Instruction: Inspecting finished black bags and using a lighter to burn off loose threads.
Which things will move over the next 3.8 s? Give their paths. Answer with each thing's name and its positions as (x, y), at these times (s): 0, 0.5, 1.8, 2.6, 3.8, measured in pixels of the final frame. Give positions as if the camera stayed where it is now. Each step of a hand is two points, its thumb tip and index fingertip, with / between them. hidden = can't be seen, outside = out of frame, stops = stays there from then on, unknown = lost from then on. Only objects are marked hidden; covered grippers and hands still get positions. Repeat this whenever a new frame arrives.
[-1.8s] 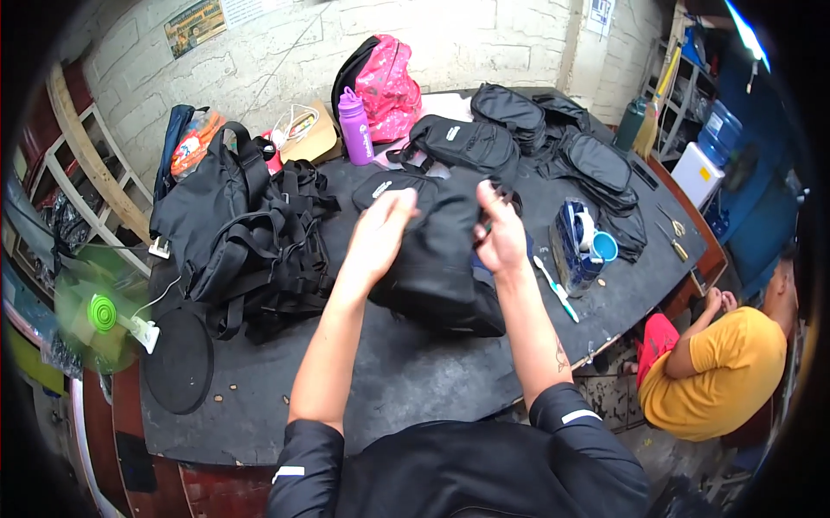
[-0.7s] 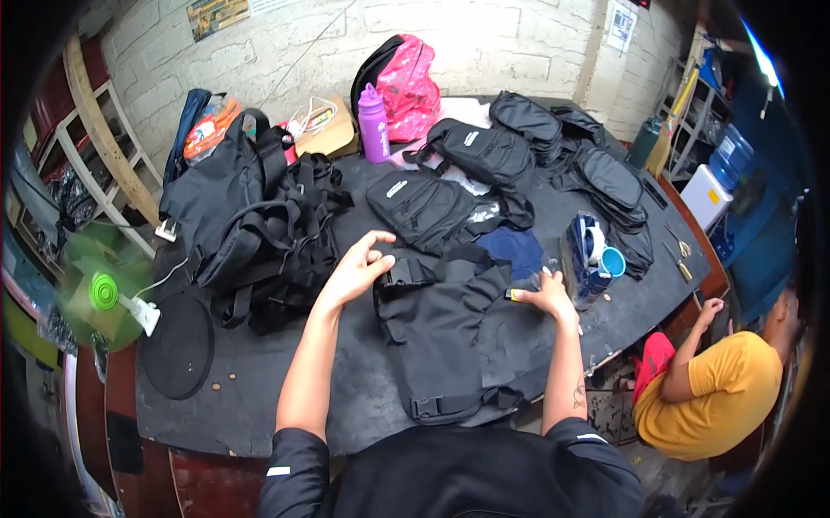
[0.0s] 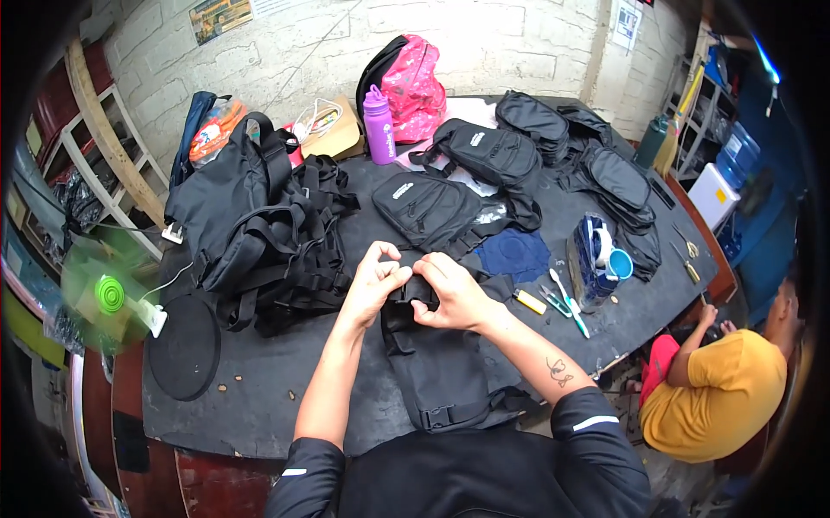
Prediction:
black bag with buckle straps: (438, 356) (416, 351) (436, 368) (413, 351) (433, 352)
left hand: (411, 268)/(397, 257) (368, 277)/(359, 263) (415, 275)/(394, 258) (333, 304)/(314, 279) (289, 330)/(282, 307)
right hand: (419, 304)/(416, 271) (558, 203)/(556, 193) (406, 319)/(426, 241) (503, 259)/(507, 249) (506, 250)/(527, 236)

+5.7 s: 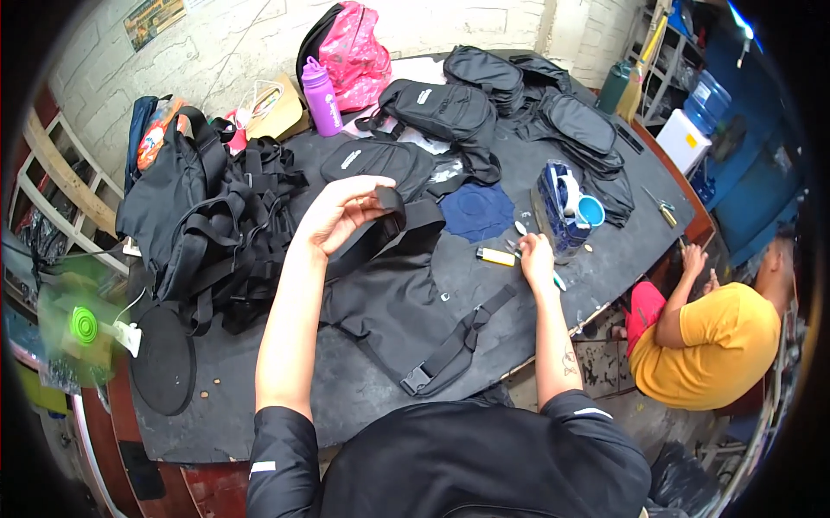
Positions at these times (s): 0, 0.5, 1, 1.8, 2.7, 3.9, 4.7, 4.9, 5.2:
black bag with buckle straps: (396, 304) (394, 303) (393, 312) (406, 324) stops
yellow lighter: (495, 256) (510, 243) (487, 239) (416, 228) (439, 210) hidden (428, 238) (425, 239) (418, 224)
left hand: (377, 189)/(389, 181) (361, 226)/(385, 192) (387, 218)/(399, 218) (372, 185)/(375, 199) (403, 207)/(387, 200) (370, 183)/(391, 192) (414, 220)/(414, 216) (413, 221)/(411, 219) (375, 190)/(394, 164)
right hand: (517, 244)/(520, 242) (505, 245)/(513, 237) (485, 224)/(483, 217) (404, 222)/(414, 216) (424, 200)/(424, 212) (414, 194)/(418, 199) (438, 192)/(424, 212) (435, 196)/(422, 215) (390, 239)/(402, 202)

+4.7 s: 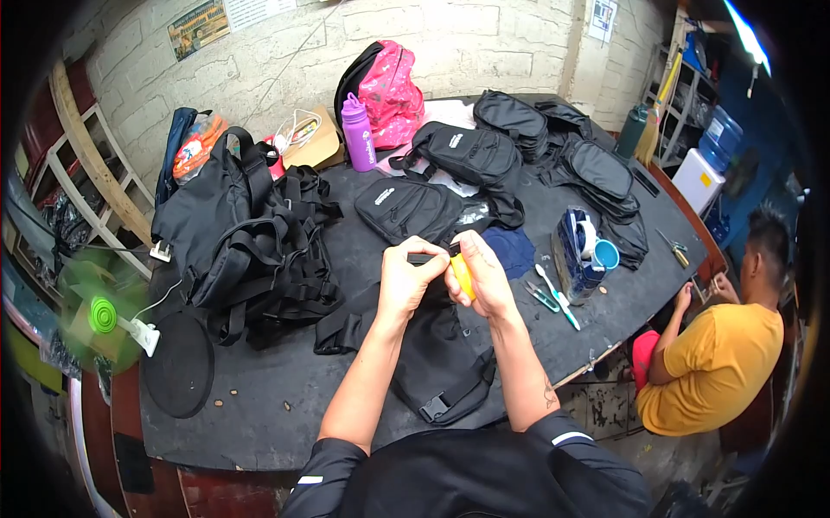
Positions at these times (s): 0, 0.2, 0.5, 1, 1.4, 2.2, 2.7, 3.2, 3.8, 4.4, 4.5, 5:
black bag with buckle straps: (434, 356) (433, 357) (432, 356) (434, 346) (430, 341) (433, 329) (427, 308) (429, 304) (421, 302) (430, 311) stops
yellow lighter: (462, 275) (459, 275) (455, 262) (533, 216) (479, 238) (510, 233) (491, 293) (533, 308) (551, 326) stops
left hand: (446, 258)/(445, 255) (444, 259)/(443, 258) (414, 229)/(430, 206) (419, 262)/(413, 272) (423, 253)/(415, 270) (316, 333)/(297, 303) (404, 327)/(371, 307) (426, 357)/(429, 348) (431, 362)/(432, 361) (424, 362)/(425, 364) stops
right hand: (469, 234)/(456, 251) (466, 237)/(453, 254) (424, 274)/(436, 241) (508, 220)/(506, 196) (459, 279)/(443, 241) (484, 252)/(495, 215) (468, 301)/(475, 278) (523, 306)/(536, 296) (447, 374)/(436, 357) (597, 224)/(581, 228) (596, 227)/(590, 219) (630, 233)/(636, 232)

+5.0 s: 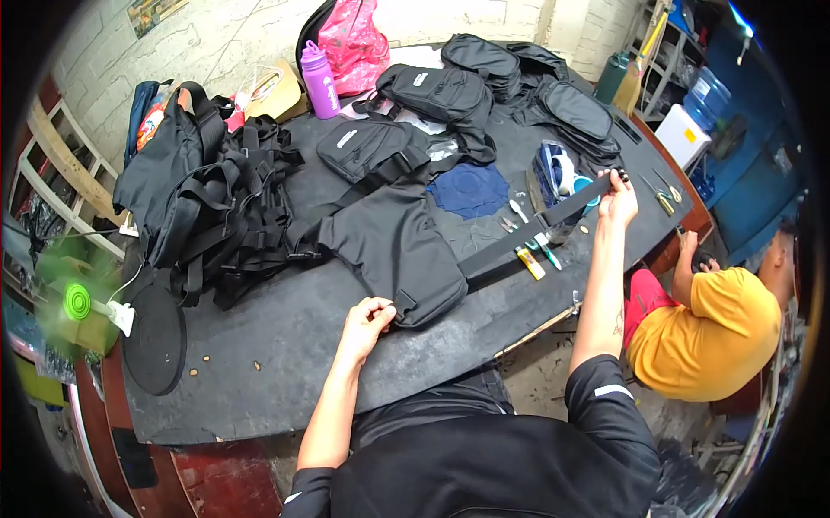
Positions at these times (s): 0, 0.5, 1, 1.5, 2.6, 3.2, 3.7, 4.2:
black bag with buckle straps: (396, 250) (396, 252) (391, 246) (391, 244) (392, 235) (408, 244) (377, 228) (374, 225)
yellow lighter: (530, 263) (530, 263) (530, 263) (530, 263) (530, 263) (516, 248) (431, 268) (428, 267)
left hand: (394, 307)/(393, 309) (410, 303)/(411, 294) (414, 304)/(415, 302) (417, 295)/(420, 301) (436, 273)/(435, 254) (397, 234)/(403, 241) (385, 227)/(399, 231) (388, 230)/(400, 233)
right hand: (612, 170)/(618, 170) (502, 237)/(490, 210) (427, 315)/(413, 291) (416, 325)/(408, 267) (444, 280)/(465, 232) (515, 246)/(519, 238) (413, 263)/(427, 255) (413, 263)/(426, 254)

